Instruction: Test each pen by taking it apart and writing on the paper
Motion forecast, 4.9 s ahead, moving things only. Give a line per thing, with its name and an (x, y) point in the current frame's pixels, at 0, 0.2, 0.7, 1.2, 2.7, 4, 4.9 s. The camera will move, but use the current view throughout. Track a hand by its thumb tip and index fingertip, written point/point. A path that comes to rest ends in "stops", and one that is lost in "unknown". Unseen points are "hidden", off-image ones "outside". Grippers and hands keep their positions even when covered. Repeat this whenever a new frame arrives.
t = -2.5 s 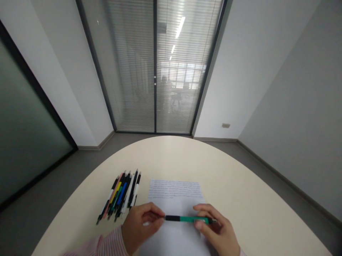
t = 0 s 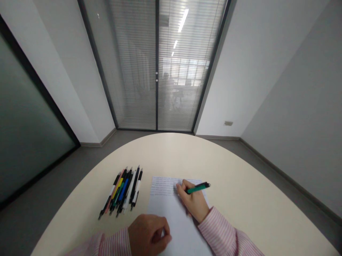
green and black pen: (194, 189) (193, 191) (194, 190) (192, 191) (193, 191) (202, 192) (221, 189)
right hand: (176, 185)/(184, 195) (176, 186)/(182, 196) (177, 186)/(182, 195) (176, 188)/(183, 196) (179, 188)/(184, 196) (214, 171)/(209, 188) (229, 197)/(229, 195)

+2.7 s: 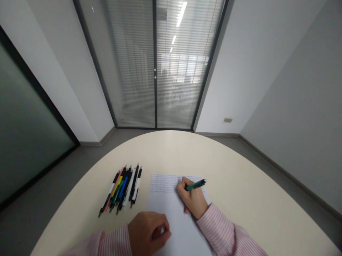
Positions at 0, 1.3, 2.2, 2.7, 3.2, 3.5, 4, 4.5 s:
green and black pen: (192, 187) (201, 188) (220, 185) (215, 188) stops
left hand: (165, 233)/(165, 236) (165, 234)/(165, 236) (164, 233)/(165, 235) (164, 233)/(165, 235) (165, 234)/(165, 236) (167, 234)/(166, 234) (147, 190)/(148, 192) (140, 184)/(136, 191)
right hand: (178, 185)/(184, 193) (213, 167)/(208, 185) (228, 193)/(228, 190) (215, 197)/(216, 193) (208, 200)/(205, 200) (183, 222)/(180, 229) stops

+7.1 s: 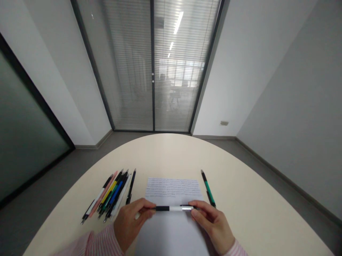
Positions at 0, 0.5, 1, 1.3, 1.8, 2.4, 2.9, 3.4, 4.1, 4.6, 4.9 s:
white pen with black grip: (175, 208) (176, 207) (177, 207) (176, 207) (177, 207) (177, 207) (177, 208) (180, 204) (179, 206) (184, 215) (195, 237)
left hand: (152, 209)/(154, 210) (152, 209)/(154, 207) (151, 208)/(154, 208) (153, 210)/(155, 201) (152, 210)/(155, 200) (153, 209)/(155, 206) (151, 211)/(146, 212) (149, 204)/(154, 206) (152, 205)/(155, 204) (156, 216)/(158, 217) (166, 235)/(163, 235)
right hand: (192, 210)/(189, 206) (194, 208)/(191, 203) (193, 208)/(191, 203) (194, 207)/(191, 203) (194, 207)/(191, 203) (194, 206)/(191, 202) (194, 206)/(191, 202) (197, 206)/(194, 201) (196, 207)/(193, 202) (199, 216)/(192, 203) unknown

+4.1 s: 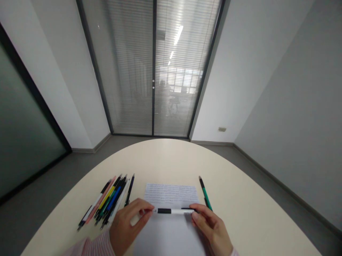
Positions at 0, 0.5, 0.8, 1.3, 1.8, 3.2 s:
white pen with black grip: (176, 211) (180, 220) (191, 242) (199, 240) (203, 239) (204, 237)
left hand: (149, 211)/(153, 210) (154, 222)/(155, 224) (163, 241)/(160, 242) (158, 237)/(161, 244) (159, 237)/(161, 243) (164, 239)/(165, 234)
right hand: (193, 213)/(190, 208) (195, 222)/(189, 209) unknown

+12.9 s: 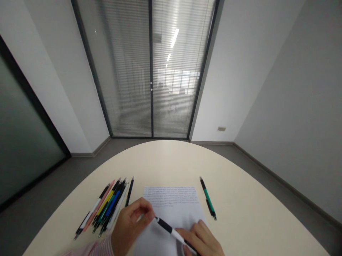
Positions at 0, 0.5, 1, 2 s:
white pen with black grip: (176, 235) (181, 225) (182, 221) (181, 224)
small metal pen tip cone: hidden (148, 217) (155, 211) (161, 218)
left hand: (154, 211)/(151, 215) (150, 219)/(155, 206) (156, 216)/(156, 212) (158, 220)/(160, 219)

